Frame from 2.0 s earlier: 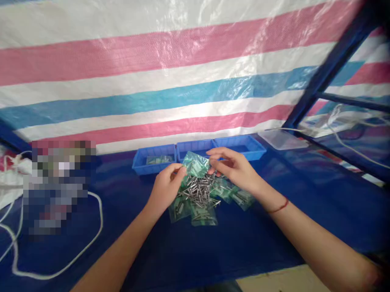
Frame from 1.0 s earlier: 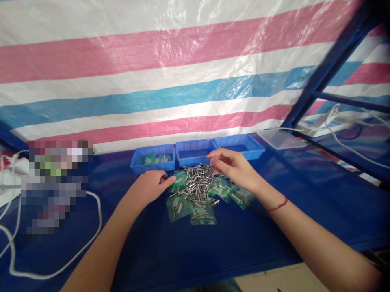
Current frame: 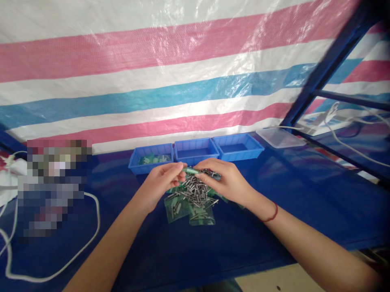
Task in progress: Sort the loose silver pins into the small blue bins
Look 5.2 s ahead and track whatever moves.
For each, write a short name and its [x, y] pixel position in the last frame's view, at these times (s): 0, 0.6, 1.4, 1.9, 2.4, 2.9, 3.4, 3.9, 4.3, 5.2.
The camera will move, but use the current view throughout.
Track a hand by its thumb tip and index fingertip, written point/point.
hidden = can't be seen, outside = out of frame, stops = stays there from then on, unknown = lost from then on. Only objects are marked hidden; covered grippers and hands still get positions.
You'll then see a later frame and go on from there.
small green bag of pins: [190, 171] [189, 167] [192, 164] [192, 166] [145, 145] [152, 156] [153, 160] stops
small green bag of pins: [176, 187] [176, 187] [176, 187] [176, 187] [176, 187] [176, 187] [176, 187] [176, 187] [176, 187] [190, 167]
left hand: [183, 166]/[188, 172] [180, 164]/[182, 168] [181, 166]/[181, 167] [184, 171]/[183, 163] [139, 150]/[132, 142] [146, 157]/[147, 155] [154, 158]/[154, 157] [177, 182]/[174, 176] [179, 183]/[173, 178] [181, 164]/[181, 171]
right hand: [199, 177]/[195, 174] [201, 174]/[200, 176] [206, 161]/[203, 162] [202, 167]/[202, 160] [207, 164]/[206, 153] [204, 166]/[203, 158] [203, 170]/[200, 162] [202, 171]/[200, 164] [202, 170]/[199, 164] [198, 170]/[202, 180]

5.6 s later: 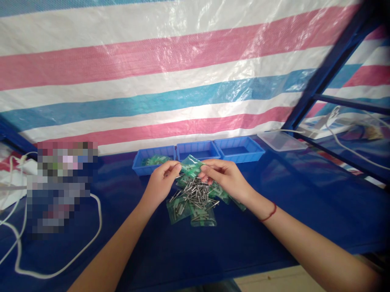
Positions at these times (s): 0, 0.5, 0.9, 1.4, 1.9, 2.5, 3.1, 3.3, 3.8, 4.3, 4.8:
small green bag of pins: [191, 166] [192, 170] [149, 147] [158, 160] stops
small green bag of pins: [179, 210] [179, 210] [179, 210] [179, 210] [179, 210] [180, 208] [175, 195] [181, 187] [188, 173] [190, 170] [192, 167]
left hand: [181, 167]/[183, 168] [185, 171]/[184, 162] [144, 151]/[140, 145] [166, 166]/[165, 162] [175, 204]/[171, 195] [175, 200]/[170, 200] [171, 186]/[174, 186] [174, 178]/[177, 181] [182, 170]/[180, 178] [182, 170]/[184, 168] [183, 170]/[183, 159]
right hand: [201, 168]/[197, 167] [201, 171]/[200, 163] [212, 158]/[213, 152] [212, 161]/[212, 153] [214, 159]/[214, 155] [205, 170]/[205, 175] [183, 204]/[185, 203] [188, 192]/[188, 194] [198, 173]/[194, 175] [201, 168]/[197, 171] [204, 167]/[202, 161]

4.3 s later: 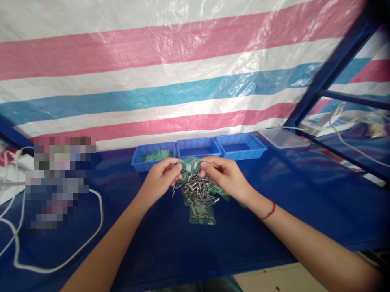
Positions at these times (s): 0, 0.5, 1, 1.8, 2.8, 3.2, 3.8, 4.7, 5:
small green bag of pins: [191, 166] [193, 164] [149, 153] [155, 156] [155, 156] [155, 156] hidden hidden hidden
small green bag of pins: [221, 171] [221, 171] [221, 171] [221, 171] [202, 167] [198, 165] [181, 154] [156, 156] [156, 156]
left hand: [182, 166]/[184, 165] [183, 167]/[182, 156] [144, 155]/[143, 150] [192, 181]/[195, 179] [195, 174]/[195, 176] [189, 170]/[193, 175] [172, 159]/[173, 154] [169, 163]/[172, 160] [186, 176]/[191, 174]
right hand: [202, 165]/[198, 167] [204, 164]/[203, 157] [218, 151]/[219, 144] [229, 167]/[222, 164] [211, 160]/[216, 165] [207, 162]/[207, 164] [217, 154]/[214, 146] [233, 149]/[229, 147] [244, 195]/[238, 181]

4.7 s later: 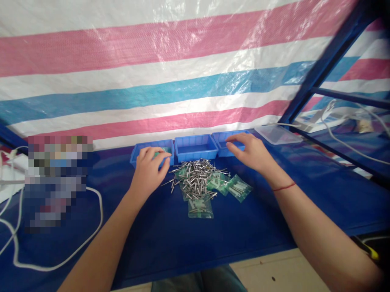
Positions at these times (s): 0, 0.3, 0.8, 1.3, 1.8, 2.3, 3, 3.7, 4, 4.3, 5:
small green bag of pins: [239, 188] [238, 190] [221, 178] [186, 161] [188, 161] [189, 160] [154, 153] stops
small green bag of pins: [200, 208] [200, 208] [200, 208] [200, 208] [200, 208] [200, 208] [200, 208] [200, 208] [199, 206] [199, 205] [190, 189]
left hand: [168, 160]/[170, 157] [185, 172]/[189, 171] [201, 185]/[200, 176] [179, 166]/[179, 171] [181, 161]/[181, 160] [181, 164]/[182, 163] [142, 154]/[141, 155] [202, 220]/[180, 215] [196, 214]/[183, 214] [190, 208]/[182, 214] [184, 179]/[179, 189]
right hand: [229, 145]/[226, 144] [240, 189]/[235, 176] [229, 171]/[233, 170] [193, 157]/[196, 160] [197, 157]/[199, 157] [197, 159]/[199, 156] [205, 155]/[204, 151] [225, 176]/[233, 175] [219, 181]/[222, 174] [216, 177]/[218, 172] [202, 198]/[204, 189]

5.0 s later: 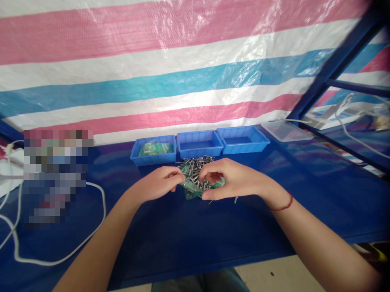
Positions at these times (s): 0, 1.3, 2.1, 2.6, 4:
small green bag of pins: [193, 188] [193, 162] [195, 158] [166, 145] [156, 148]
left hand: [186, 177]/[181, 188] [184, 162]/[183, 169] [188, 164]/[185, 156] [164, 150]/[163, 145] [208, 209]/[189, 166]
right hand: [206, 197]/[208, 188] [203, 159]/[204, 162] [202, 159]/[207, 156] [206, 153]/[207, 147] [228, 202]/[218, 198]

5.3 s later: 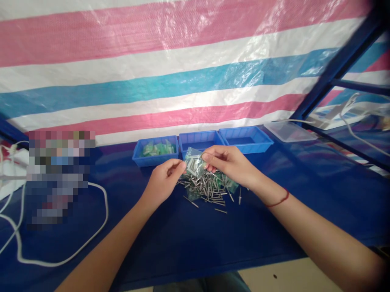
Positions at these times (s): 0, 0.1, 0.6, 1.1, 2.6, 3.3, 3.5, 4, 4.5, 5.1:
small green bag of pins: [195, 163] [195, 165] [196, 165] [194, 164] [158, 149] stops
small green bag of pins: [230, 184] [230, 184] [230, 184] hidden [228, 178] [231, 168] [220, 164] [202, 166] [200, 164] [198, 166]
left hand: [186, 165]/[186, 170] [187, 167]/[187, 172] [185, 166]/[186, 168] [185, 170]/[185, 166] [214, 206]/[212, 179] [211, 199]/[212, 178] [205, 184]/[205, 168] [196, 175]/[192, 186] [193, 170]/[193, 171] [192, 171]/[193, 167]
right hand: [203, 158]/[203, 164] [203, 159]/[205, 166] [206, 154]/[203, 163] [205, 162]/[208, 152] [234, 184]/[235, 175] [230, 161]/[233, 160] [227, 155]/[228, 154] [210, 163]/[212, 168] [209, 159]/[206, 162] [207, 167]/[205, 161]

